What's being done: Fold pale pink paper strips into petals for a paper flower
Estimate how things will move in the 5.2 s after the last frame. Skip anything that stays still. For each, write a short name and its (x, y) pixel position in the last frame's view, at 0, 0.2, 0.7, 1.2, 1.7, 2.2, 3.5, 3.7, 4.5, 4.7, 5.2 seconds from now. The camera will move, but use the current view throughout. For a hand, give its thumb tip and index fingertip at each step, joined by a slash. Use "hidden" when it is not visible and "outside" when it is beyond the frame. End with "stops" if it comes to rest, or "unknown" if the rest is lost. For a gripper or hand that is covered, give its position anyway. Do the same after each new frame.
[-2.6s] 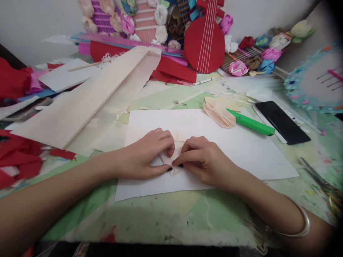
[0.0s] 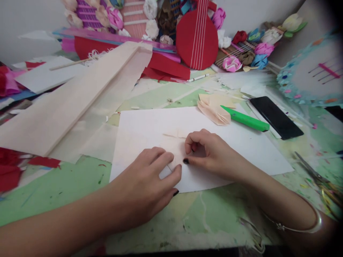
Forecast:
left hand: (174, 185)/(181, 170) (173, 185)/(177, 176) (167, 176)/(172, 177) (164, 157)/(168, 156) (164, 155)/(168, 155) (166, 153)/(166, 157) (165, 168)/(168, 164) (166, 168)/(169, 166) (162, 170)/(165, 175) (164, 173)/(165, 179) (163, 179)/(164, 186)
right hand: (188, 158)/(189, 157) (191, 157)/(189, 157) (193, 154)/(186, 156) (188, 169)/(179, 176) (188, 178)/(179, 184) (190, 178)/(178, 185) (188, 157)/(181, 161) (182, 162)/(179, 160) (179, 166)/(181, 164) (180, 167)/(182, 168) (181, 164)/(183, 168)

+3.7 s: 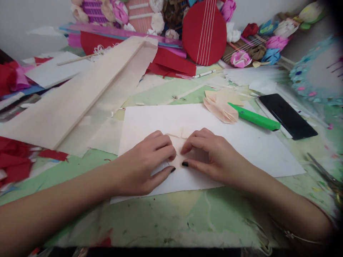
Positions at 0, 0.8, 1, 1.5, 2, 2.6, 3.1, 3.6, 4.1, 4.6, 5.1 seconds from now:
small pale pink folded paper petal: (178, 151) (177, 150) (178, 150) (177, 151) (177, 150) (177, 151) (178, 151) (177, 150) (178, 150) (177, 148) (173, 141)
left hand: (171, 165)/(174, 163) (167, 167)/(170, 172) (169, 170)/(170, 176) (168, 176)/(168, 183) (164, 180)/(168, 187) (165, 176)/(178, 181) (162, 182)/(171, 185) (163, 182)/(179, 177) (162, 188)/(182, 181) (164, 190)/(181, 183) (176, 183)/(182, 163)
right hand: (187, 160)/(184, 157) (184, 163)/(186, 161) (185, 164)/(187, 166) (186, 161)/(188, 165) (185, 162)/(188, 165) (186, 162)/(189, 166) (186, 161)/(188, 165) (185, 162)/(187, 165) (186, 162)/(187, 165) (188, 164)/(187, 160) (202, 149)/(190, 150)

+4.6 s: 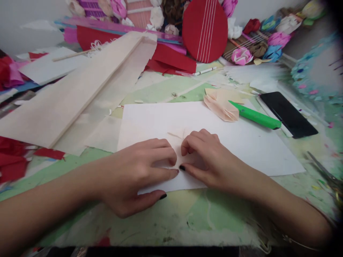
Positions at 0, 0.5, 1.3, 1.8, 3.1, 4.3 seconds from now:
small pale pink folded paper petal: (177, 147) (173, 140) (174, 142) (175, 142) (178, 137) (175, 138)
left hand: (163, 189)/(180, 182) (175, 182)/(182, 162) (166, 146)/(168, 144) (166, 147)/(164, 152) (160, 136)/(170, 134) (173, 147)/(173, 134)
right hand: (187, 163)/(186, 159) (202, 148)/(190, 149) (193, 160)/(181, 163) (194, 165)/(179, 165) (201, 140)/(193, 141) (185, 140)/(184, 145)

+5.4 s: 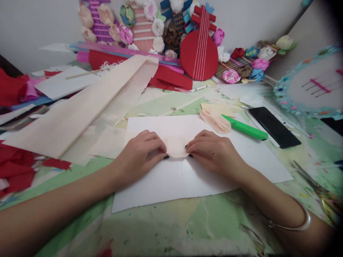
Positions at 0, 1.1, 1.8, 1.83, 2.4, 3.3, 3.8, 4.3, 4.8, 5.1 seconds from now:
left hand: (165, 152)/(164, 155) (163, 150)/(160, 155) (161, 151)/(160, 156) (161, 151)/(159, 156) (161, 153)/(160, 155) (166, 163)/(173, 155) (165, 165)/(175, 156) (162, 164)/(164, 167) (165, 162)/(163, 167) (165, 156)/(163, 153)
right hand: (194, 151)/(187, 155) (191, 151)/(190, 154) (191, 151)/(190, 154) (191, 151)/(190, 154) (191, 152)/(189, 152) (187, 164)/(178, 157) (192, 163)/(185, 163) (194, 162)/(195, 168) (201, 160)/(203, 171) (198, 162)/(201, 174)

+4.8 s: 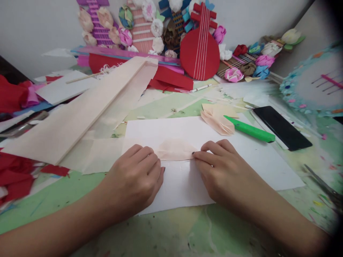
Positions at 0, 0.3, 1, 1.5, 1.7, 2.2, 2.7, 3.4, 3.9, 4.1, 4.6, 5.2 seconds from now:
small pale pink folded paper petal: (176, 151) (177, 150) (183, 157) (176, 157) (177, 153) stops
left hand: (164, 168)/(162, 173) (165, 162)/(162, 158) (180, 193)/(182, 163) (171, 173)/(175, 152) (168, 165)/(172, 155) (159, 156)/(165, 160) (161, 158)/(163, 162) (164, 155)/(162, 160) (162, 157)/(162, 161) (162, 156)/(163, 161) (162, 156)/(163, 162) (161, 160)/(161, 164)
right hand: (202, 165)/(204, 177) (199, 168)/(203, 180) (203, 147)/(186, 138) (190, 151)/(185, 151) (191, 149)/(188, 150) (191, 152)/(187, 152) (193, 153)/(189, 155) (192, 153)/(191, 155) stops

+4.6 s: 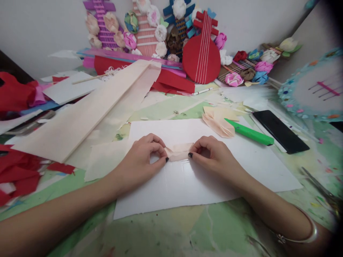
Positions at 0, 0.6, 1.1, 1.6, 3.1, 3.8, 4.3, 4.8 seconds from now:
left hand: (164, 157)/(165, 162) (163, 160)/(163, 164) (163, 161)/(164, 160) (162, 162)/(173, 163) (176, 188)/(176, 168) (175, 179)/(175, 165) (175, 172)/(173, 160) (172, 166)/(167, 165)
right hand: (194, 154)/(192, 156) (194, 155)/(192, 158) (194, 154)/(192, 159) (194, 154)/(193, 158) (196, 165)/(190, 172) (200, 159)/(190, 161) (194, 162)/(189, 160) (202, 150)/(202, 159)

